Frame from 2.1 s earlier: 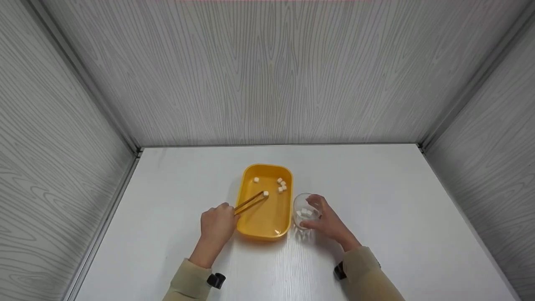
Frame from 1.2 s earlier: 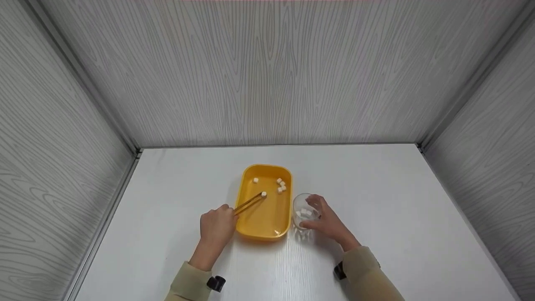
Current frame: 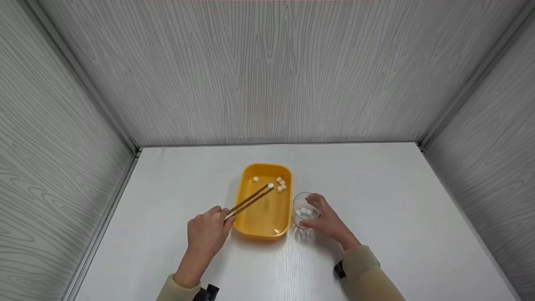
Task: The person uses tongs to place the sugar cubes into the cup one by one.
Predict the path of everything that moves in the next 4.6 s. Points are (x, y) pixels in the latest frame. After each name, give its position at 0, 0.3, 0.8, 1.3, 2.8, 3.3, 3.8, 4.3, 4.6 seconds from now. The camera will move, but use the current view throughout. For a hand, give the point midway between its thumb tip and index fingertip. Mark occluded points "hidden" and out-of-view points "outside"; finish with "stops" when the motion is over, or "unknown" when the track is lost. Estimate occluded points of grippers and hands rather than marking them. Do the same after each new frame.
metal tongs: (249, 201) (257, 201) (278, 210) (272, 207) (256, 195) (258, 195) stops
white sugar cube: (271, 186) (282, 184) (307, 198) hidden hidden hidden hidden hidden hidden
left hand: (229, 212) (235, 211) (253, 217) (250, 215) (237, 202) (239, 201) (243, 198) stops

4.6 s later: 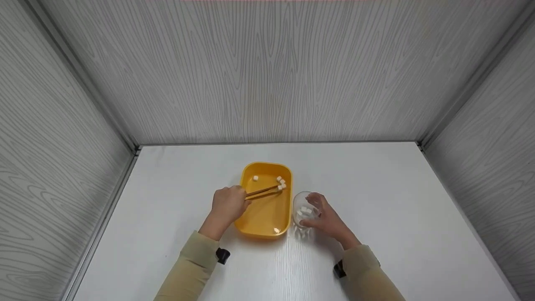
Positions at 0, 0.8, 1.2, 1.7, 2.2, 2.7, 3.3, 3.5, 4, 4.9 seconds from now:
metal tongs: (262, 193) (261, 195) (258, 197) (254, 198) (255, 195) (259, 197) (249, 209) (248, 212) (248, 212) (253, 200)
white sugar cube: (280, 187) (279, 188) (277, 190) (276, 188) (280, 182) (264, 206) (264, 206) (264, 206) (265, 206) (276, 190)
left hand: (243, 198) (241, 200) (238, 202) (235, 204) (236, 202) (239, 206) (229, 214) (228, 215) (226, 216) (233, 208)

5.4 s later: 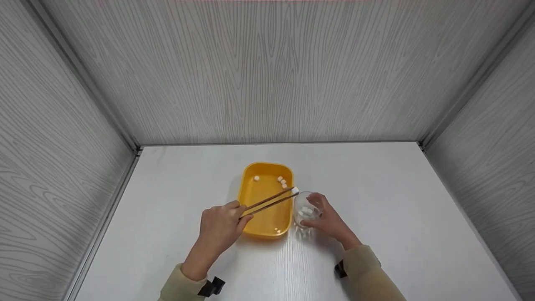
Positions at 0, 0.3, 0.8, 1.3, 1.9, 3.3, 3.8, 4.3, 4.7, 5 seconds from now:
metal tongs: (268, 202) (280, 209) (261, 191) (250, 191) (250, 187) (250, 185) (249, 185) (247, 187) stops
white sugar cube: (295, 191) (309, 201) hidden hidden hidden hidden hidden hidden hidden hidden
left hand: (246, 210) (257, 215) (241, 203) (232, 204) (235, 198) (233, 193) (232, 192) (231, 195) (229, 199) (228, 202)

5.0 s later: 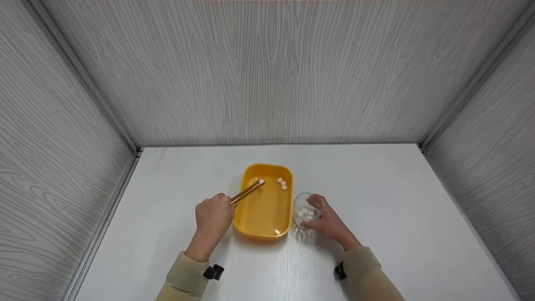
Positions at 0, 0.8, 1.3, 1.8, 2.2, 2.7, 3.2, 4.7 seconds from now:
metal tongs: (247, 192) (251, 193) (266, 197) (278, 204) (271, 198) (254, 195) (255, 188) (268, 182)
white sugar cube: (262, 181) (271, 180) (290, 182) (305, 193) hidden hidden hidden hidden
left hand: (228, 202) (233, 203) (245, 206) (255, 212) (250, 207) (236, 206) (238, 198) (252, 186)

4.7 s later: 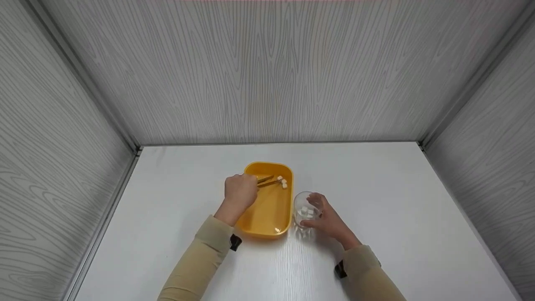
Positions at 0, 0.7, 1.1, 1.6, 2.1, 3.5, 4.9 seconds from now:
metal tongs: (267, 181) (270, 181) (270, 181) (264, 182) (258, 184) (275, 195) (262, 188)
white sugar cube: (280, 178) (280, 178) (280, 178) (276, 178) (272, 176) (299, 185) hidden
left hand: (252, 185) (252, 184) (252, 182) (248, 186) (239, 192) (251, 204) (242, 199)

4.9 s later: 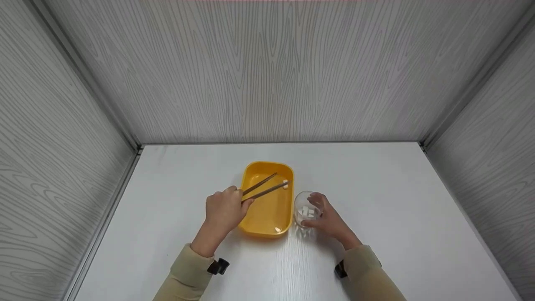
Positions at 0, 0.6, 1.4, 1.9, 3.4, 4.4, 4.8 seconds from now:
metal tongs: (262, 187) (267, 185) (272, 182) (273, 183) (270, 184) (260, 185) (256, 185)
white sugar cube: (285, 181) (285, 181) (285, 181) (285, 181) (280, 179) (272, 179) (271, 176)
left hand: (243, 198) (248, 193) (256, 187) (256, 188) (253, 188) (243, 193) (238, 194)

